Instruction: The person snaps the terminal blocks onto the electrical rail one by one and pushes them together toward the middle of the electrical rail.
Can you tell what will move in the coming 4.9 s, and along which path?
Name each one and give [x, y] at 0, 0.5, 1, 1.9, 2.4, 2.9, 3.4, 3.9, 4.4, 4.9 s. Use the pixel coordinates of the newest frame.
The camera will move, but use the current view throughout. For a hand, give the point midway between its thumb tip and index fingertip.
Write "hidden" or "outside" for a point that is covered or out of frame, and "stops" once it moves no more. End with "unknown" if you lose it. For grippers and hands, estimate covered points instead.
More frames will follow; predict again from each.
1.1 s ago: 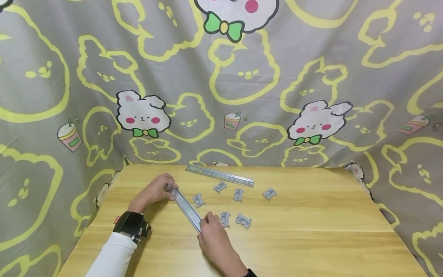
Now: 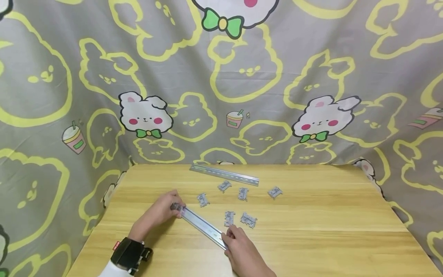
silver metal DIN rail: [203, 226] [220, 236] [234, 237] [243, 224] stops
gray terminal block: [248, 220] [248, 220] [248, 220] [248, 220] [248, 220] [246, 210] [247, 210] [265, 210] [279, 210] [287, 218]
left hand: [182, 214] [192, 229] [199, 233] [209, 227] stops
right hand: [222, 247] [244, 250] [260, 243] [269, 226] [269, 223] [248, 216] [251, 213] [266, 212] [280, 211] [290, 220]

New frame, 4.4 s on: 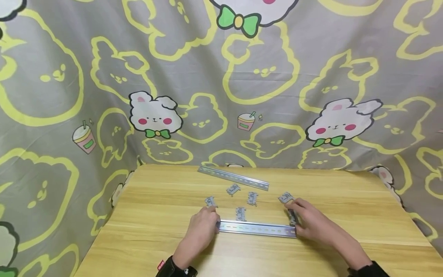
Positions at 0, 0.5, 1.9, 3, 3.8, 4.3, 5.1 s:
gray terminal block: [293, 218] [302, 227] [296, 230] [268, 231] [252, 231] [248, 231] [246, 230]
right hand: [292, 218] [303, 228] [297, 234] [268, 234] [252, 234] [247, 233] [246, 229]

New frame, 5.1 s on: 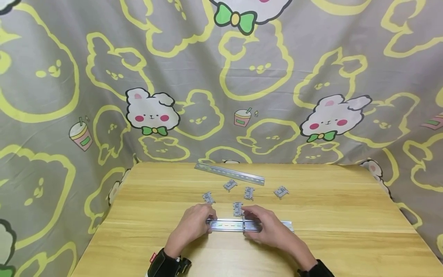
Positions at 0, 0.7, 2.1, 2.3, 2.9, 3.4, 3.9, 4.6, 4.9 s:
gray terminal block: [237, 209] [237, 207] [252, 197] [260, 202] [282, 218] [293, 221] [294, 224] [291, 225] [288, 224]
right hand: [244, 223] [234, 209] [249, 198] [256, 203] [281, 215] [293, 223] [296, 229] [293, 229] [288, 229]

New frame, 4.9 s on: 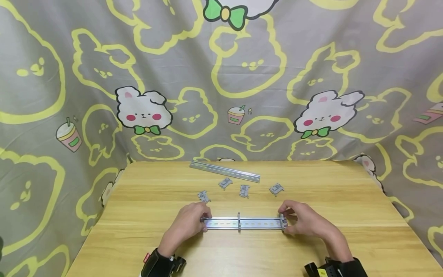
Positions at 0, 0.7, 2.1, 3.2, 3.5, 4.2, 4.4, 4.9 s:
gray terminal block: [282, 222] [271, 222] [249, 222] [243, 222] stops
right hand: [283, 226] [272, 225] [248, 225] [242, 224] [242, 223] [241, 193] [240, 194] [245, 199]

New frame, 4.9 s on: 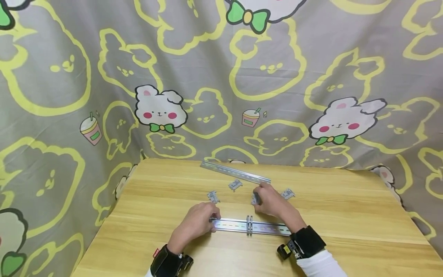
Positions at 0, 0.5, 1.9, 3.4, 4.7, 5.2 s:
gray terminal block: [256, 199] [263, 204] [300, 226] [295, 229] [274, 226] [267, 226]
right hand: [255, 202] [261, 207] [300, 228] [295, 232] [274, 230] [267, 230]

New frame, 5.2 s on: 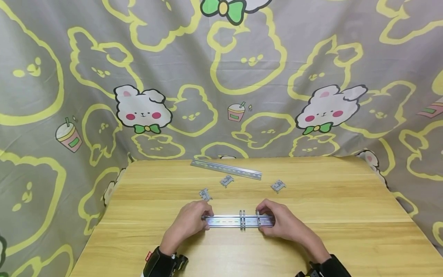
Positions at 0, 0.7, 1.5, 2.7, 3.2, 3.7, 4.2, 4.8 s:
silver metal DIN rail: [246, 221] [245, 221] [245, 221] [246, 222] [245, 221] [244, 219] [242, 214] [242, 210]
gray terminal block: [241, 219] [241, 219] [241, 219] [241, 219] [241, 219] [240, 218] [238, 212] [238, 208]
gray terminal block: [244, 219] [244, 219] [244, 219] [244, 219] [244, 219] [242, 218] [240, 213] [240, 208]
gray terminal block: [258, 219] [252, 219] [247, 220] [245, 220] [245, 220] [244, 218] [242, 213] [242, 208]
left hand: [210, 225] [211, 225] [211, 225] [211, 226] [211, 226] [210, 224] [208, 217] [209, 213]
right hand: [259, 223] [253, 223] [247, 222] [246, 219] [262, 220] [269, 221] [273, 218] [273, 211]

